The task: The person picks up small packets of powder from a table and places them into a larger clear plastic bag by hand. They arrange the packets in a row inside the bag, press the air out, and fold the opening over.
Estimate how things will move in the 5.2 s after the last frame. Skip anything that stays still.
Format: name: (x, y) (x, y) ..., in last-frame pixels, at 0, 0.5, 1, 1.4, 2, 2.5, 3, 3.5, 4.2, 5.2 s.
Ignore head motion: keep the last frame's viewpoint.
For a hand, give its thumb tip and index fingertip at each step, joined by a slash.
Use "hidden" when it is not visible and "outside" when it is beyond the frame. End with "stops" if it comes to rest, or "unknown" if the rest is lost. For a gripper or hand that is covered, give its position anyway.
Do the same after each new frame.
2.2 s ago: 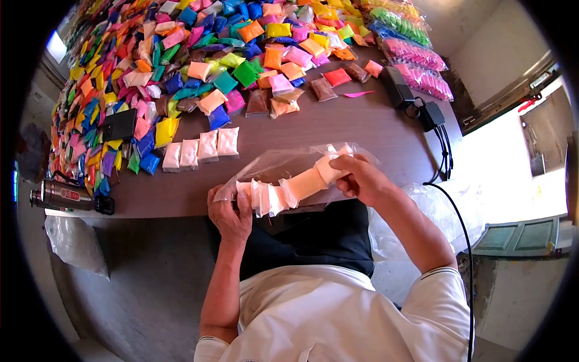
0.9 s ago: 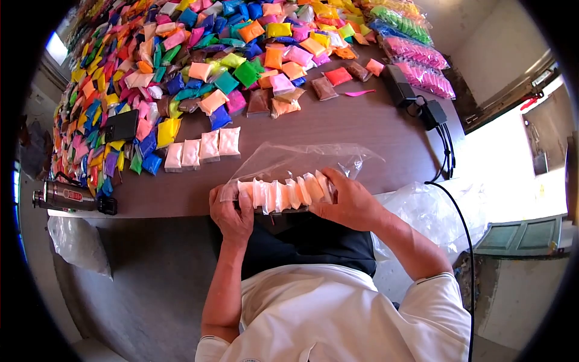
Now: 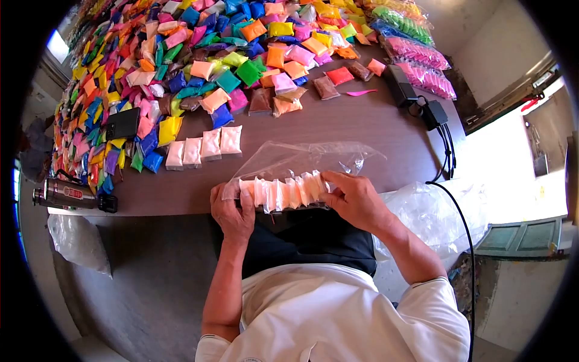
clear plastic bag: (292, 176) (280, 178) (284, 185) (282, 189) (277, 192) (288, 179) (299, 176) (299, 180) (294, 177) (282, 174)
pale peach powder packet: (231, 140) (231, 140) (231, 140) (229, 147) (214, 133) (197, 117) (357, 174) (339, 175) hidden hidden
pale peach powder packet: (211, 144) (211, 144) (211, 144) (211, 144) (207, 150) (191, 124) (343, 180) (329, 177) hidden hidden
right hand: (325, 195)/(322, 175) (304, 159)/(304, 154) (224, 140)/(222, 134) (239, 153)/(232, 141) (219, 156)/(208, 138) (206, 129)/(207, 102) (350, 189)/(357, 171) (343, 178)/(345, 173) (323, 197)/(324, 179) (283, 186)/(280, 179)

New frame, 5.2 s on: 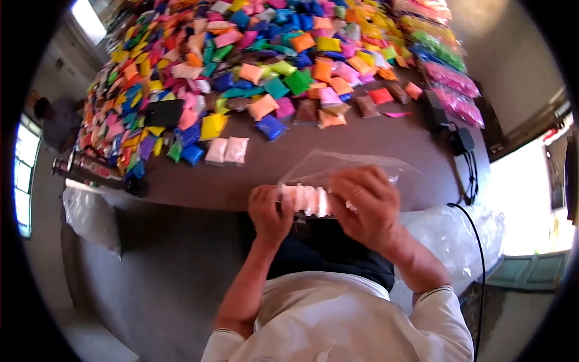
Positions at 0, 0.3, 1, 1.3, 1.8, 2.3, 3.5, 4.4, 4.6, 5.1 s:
clear plastic bag: (324, 183) (325, 203) (353, 176) (323, 195) (340, 185) (342, 188) (345, 180) (338, 193) (338, 189) (336, 186)
pale peach powder packet: (236, 150) (236, 150) (234, 157) (225, 133) (402, 180) (388, 184) hidden hidden hidden hidden
pale peach powder packet: (217, 151) (217, 151) (217, 151) (217, 151) (217, 151) (217, 151) (217, 151) (223, 157) (225, 180) (299, 226)
right hand: (333, 192)/(334, 185) (248, 154)/(246, 148) (239, 166)/(229, 145) (237, 138)/(234, 131) (407, 182)/(412, 168) (389, 181)/(395, 171) (269, 224)/(264, 217) (216, 179)/(216, 165) (222, 202)/(220, 186) (313, 241)/(314, 220)

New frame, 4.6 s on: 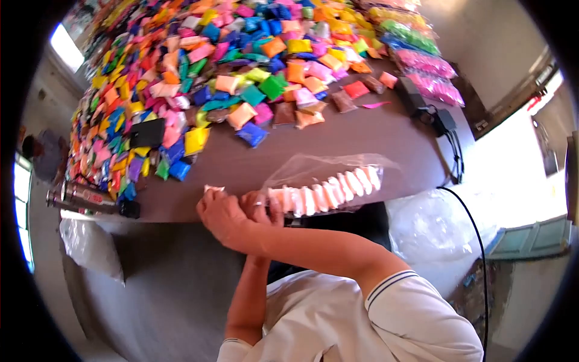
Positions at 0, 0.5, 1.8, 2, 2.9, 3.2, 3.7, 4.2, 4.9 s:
clear plastic bag: (323, 186) (322, 183) (323, 187) (324, 186) (324, 184) (325, 183) (320, 187) (322, 179) (316, 169)
pale peach powder packet: (214, 191) (287, 225) (379, 172) (376, 171) (373, 172) hidden hidden hidden hidden
left hand: (272, 199)/(266, 195) (273, 197)/(265, 190) (273, 197)/(266, 192) (272, 197)/(266, 192) (270, 196)/(265, 192) (269, 195)/(263, 188) (268, 193)/(262, 190) (263, 190)/(260, 191) (251, 171)/(256, 183)
right hand: (213, 213)/(209, 198) (302, 238)/(300, 217) (379, 175)/(382, 168) (384, 179)/(386, 176) (378, 187)/(377, 156) (380, 175)/(373, 154) (393, 187)/(383, 155) (374, 177)/(374, 163) (366, 169)/(375, 146)

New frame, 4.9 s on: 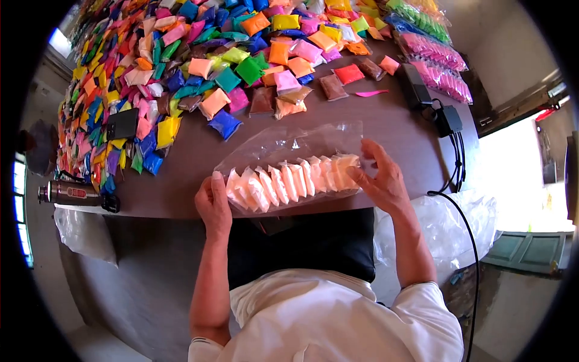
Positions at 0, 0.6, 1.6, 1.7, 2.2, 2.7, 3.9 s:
left hand: (218, 171)/(226, 181) (216, 177)/(226, 185) (226, 181)/(229, 185) (225, 180)/(228, 186) (219, 180)/(227, 189) stops
right hand: (350, 173)/(365, 145) (265, 206)/(254, 172) (247, 204)/(244, 187) (251, 206)/(240, 183) (255, 206)/(248, 177) (280, 200)/(270, 170) (285, 189)/(275, 141)

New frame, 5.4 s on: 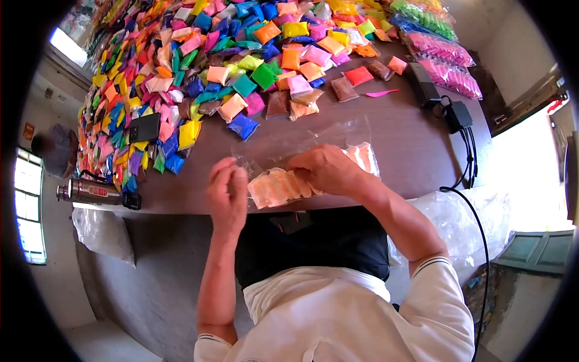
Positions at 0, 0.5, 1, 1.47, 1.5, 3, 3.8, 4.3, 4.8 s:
clear plastic bag: (306, 167) (316, 164) (316, 167) (313, 169) (313, 169) (322, 169) (315, 171) (314, 170) (310, 161)
left hand: (241, 171)/(238, 167) (295, 170)/(284, 168) (293, 168)/(284, 171) (291, 170)/(285, 172) (291, 170)/(285, 172) (293, 173)/(287, 175) (293, 172)/(286, 176) (290, 170)/(285, 175) (284, 157)/(278, 164)
right hand: (299, 173)/(291, 167) (364, 127)/(362, 116) (355, 174)/(350, 158) (335, 179)/(328, 160) (335, 179)/(329, 161) (368, 164)/(369, 151) (318, 168)/(319, 160) (307, 170)/(303, 164) (298, 162)/(298, 158)

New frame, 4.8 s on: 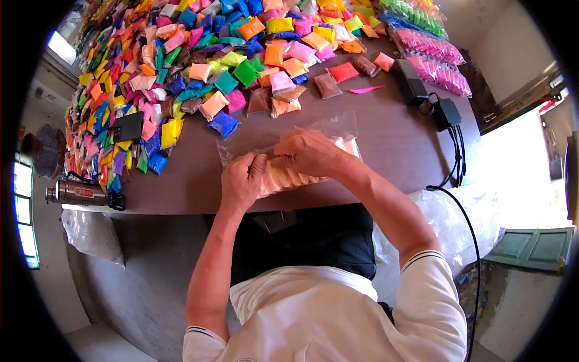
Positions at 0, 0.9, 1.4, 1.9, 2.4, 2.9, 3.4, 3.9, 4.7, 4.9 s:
left hand: (264, 156)/(258, 163) (268, 161)/(261, 166) (270, 159)/(263, 167) (269, 160)/(264, 165) (269, 161)/(265, 165) (268, 161)/(265, 167) (270, 162)/(263, 168) (276, 165)/(267, 166) (280, 169)/(270, 170) (281, 169)/(270, 171)
right hand: (278, 160)/(278, 156) (327, 159)/(324, 143) (317, 155)/(315, 152) (346, 149)/(346, 145) (329, 156)/(328, 150) (313, 161)/(312, 152) (293, 161)/(291, 157) (292, 161)/(292, 158) (324, 148)/(324, 145) (326, 156)/(326, 150)

